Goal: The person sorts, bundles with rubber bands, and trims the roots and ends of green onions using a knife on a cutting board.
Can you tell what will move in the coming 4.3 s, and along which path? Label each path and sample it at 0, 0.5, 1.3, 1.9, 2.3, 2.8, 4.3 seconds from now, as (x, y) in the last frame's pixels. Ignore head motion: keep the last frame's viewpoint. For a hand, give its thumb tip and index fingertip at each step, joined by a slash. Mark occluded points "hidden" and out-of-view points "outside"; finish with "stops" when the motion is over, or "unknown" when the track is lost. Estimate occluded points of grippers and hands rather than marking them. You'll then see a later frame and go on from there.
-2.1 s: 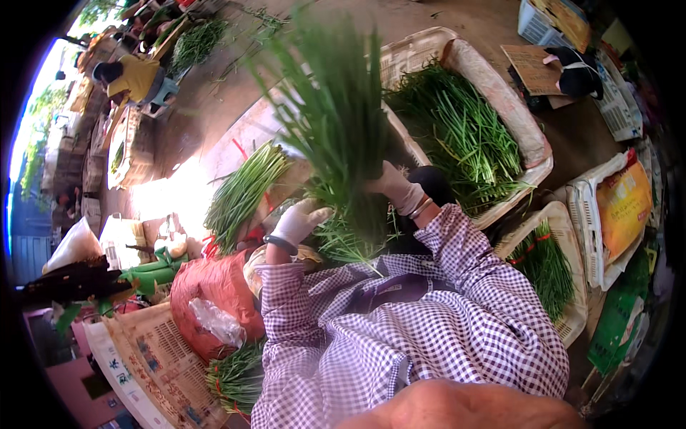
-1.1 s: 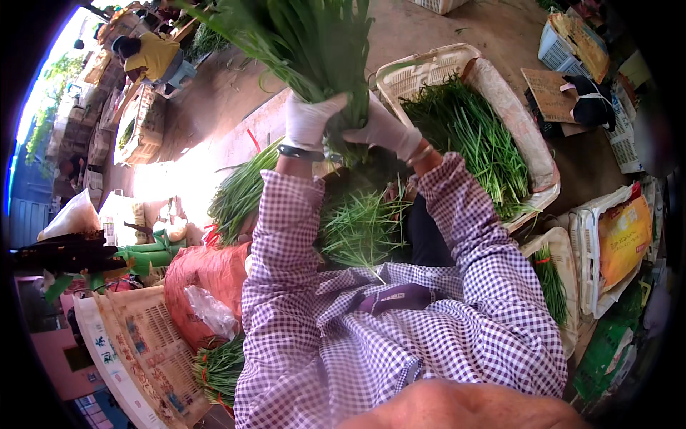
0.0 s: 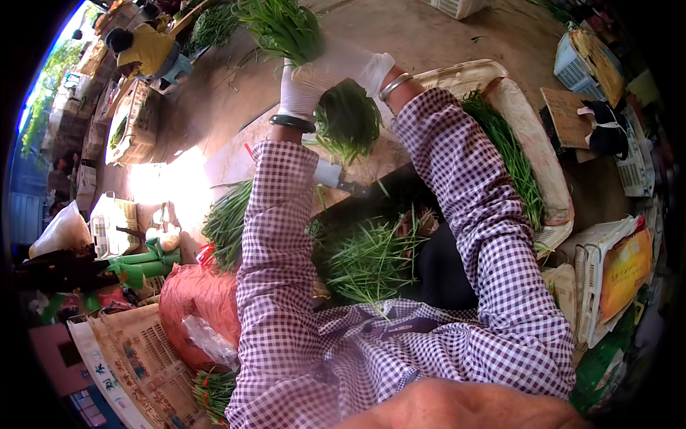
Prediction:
loose bunch of green onions: (322, 77) (327, 83) (371, 97) (376, 327) (445, 193) (466, 190) (442, 218)
left hand: (332, 67)/(322, 48) (299, 100)/(278, 84) (343, 195)/(335, 187) (369, 220)/(364, 220) (365, 265)/(381, 249) (342, 318)/(364, 274) (340, 270)/(352, 248)
right hand: (295, 78)/(289, 45) (298, 56)/(303, 46) (350, 63)/(348, 61) (409, 328)/(406, 306) (528, 72)/(511, 77) (559, 68)/(542, 72) (547, 81)/(531, 117)

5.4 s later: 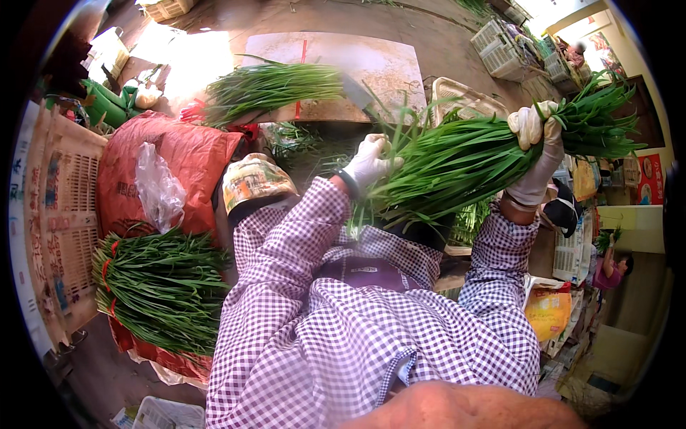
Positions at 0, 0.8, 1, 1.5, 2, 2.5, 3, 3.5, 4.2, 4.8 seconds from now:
loose bunch of green onions: (488, 153) (501, 164) (490, 165) (468, 144) (479, 142) (474, 135) (472, 140) (465, 134) (472, 132) (470, 123)
left hand: (395, 160)/(391, 142) (366, 188)/(367, 186) (388, 176)/(398, 176) (390, 170)/(408, 161) (361, 186)/(362, 193) (392, 171)/(399, 156) (395, 167)/(402, 162) (399, 179)/(407, 168) (400, 175)/(401, 164) (392, 192)/(392, 181)
right hand: (561, 122)/(542, 109) (597, 131)/(582, 116) (595, 124)/(585, 125) (539, 112)/(533, 112) (558, 105)/(549, 98) (549, 105)/(540, 102) (548, 107)/(539, 103) (538, 100)/(529, 98) (544, 106)/(536, 103) (545, 98)/(537, 96)

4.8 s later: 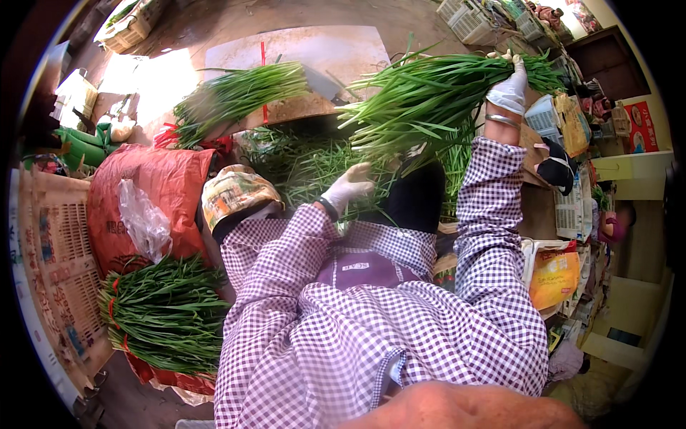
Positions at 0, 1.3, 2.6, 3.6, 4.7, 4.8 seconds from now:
loose bunch of green onions: (439, 94) (474, 140) (476, 111) (462, 90) (442, 70) (440, 71)
left hand: (371, 180)/(370, 168) (359, 181)/(360, 189) (359, 175)/(357, 167) (342, 217)/(336, 209) (348, 176)/(353, 168) (351, 169)/(356, 159)
right hand: (515, 54)/(506, 54) (566, 92)/(559, 92) (552, 76)/(543, 69) (527, 43)/(513, 45) (529, 22)/(520, 20) (527, 22)/(519, 20)

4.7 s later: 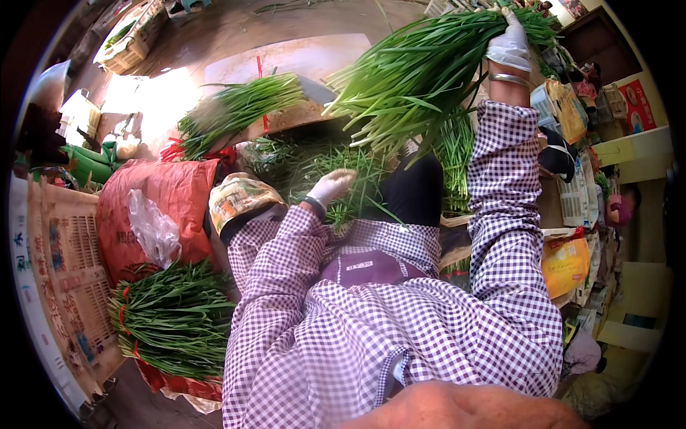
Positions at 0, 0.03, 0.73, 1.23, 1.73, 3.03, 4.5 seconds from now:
loose bunch of green onions: (431, 66) (430, 68) (424, 79) (427, 78) (421, 80) (415, 84) (424, 93)
left hand: (350, 176)/(355, 169) (352, 169)/(357, 160) (360, 149)/(365, 142) (348, 149)/(346, 145) (343, 154)/(340, 147) (320, 170)/(320, 174) (328, 136)/(369, 132)
right hand: (508, 9)/(499, 8) (506, 10)/(498, 9) (490, 12)/(482, 15) (494, 14)/(483, 15) (487, 14)/(477, 16) (485, 15)/(472, 18) (495, 50)/(489, 38)

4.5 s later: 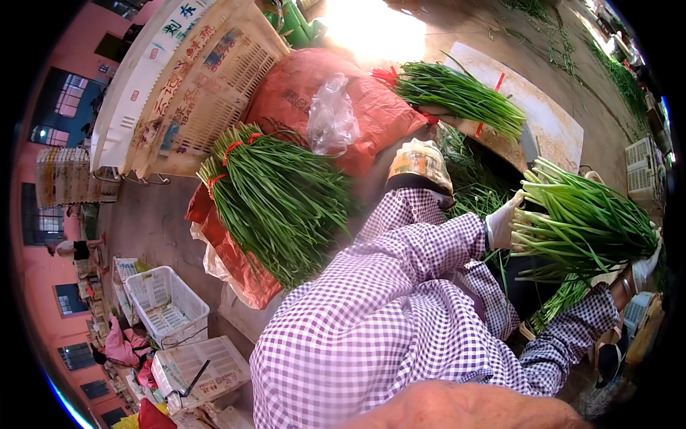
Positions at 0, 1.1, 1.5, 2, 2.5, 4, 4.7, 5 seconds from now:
loose bunch of green onions: (590, 223) (611, 221) (611, 205) (547, 139) (426, 138) (398, 154) (403, 150) (401, 155)
left hand: (526, 191)/(550, 217) (471, 240)/(479, 238) (535, 243)/(533, 208) (537, 122)/(539, 110) (394, 73)/(401, 76) (345, 109)/(362, 105) (349, 112)/(357, 103) (348, 113)/(356, 105)

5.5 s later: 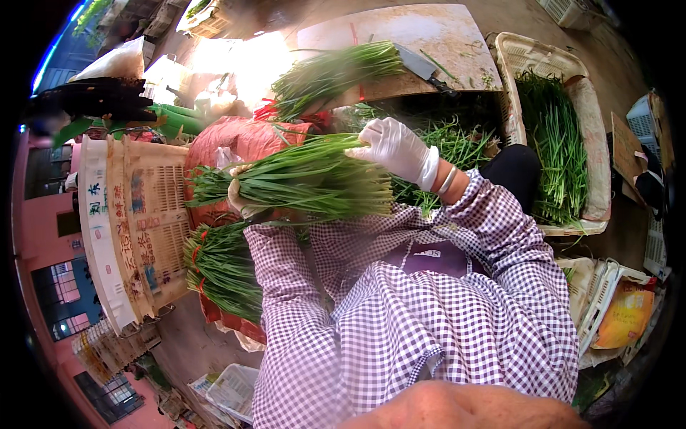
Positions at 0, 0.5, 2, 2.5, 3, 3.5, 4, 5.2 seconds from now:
loose bunch of green onions: (295, 180) (299, 173) (299, 170) (297, 174) (295, 176) (294, 177) (297, 175) (314, 171)
right hand: (371, 152)/(363, 146) (364, 145)/(365, 145) (361, 138)/(359, 134) (354, 148)/(355, 143) (353, 156)/(350, 150) (341, 154)/(347, 152) (404, 124)/(404, 128) (404, 172)/(403, 174)

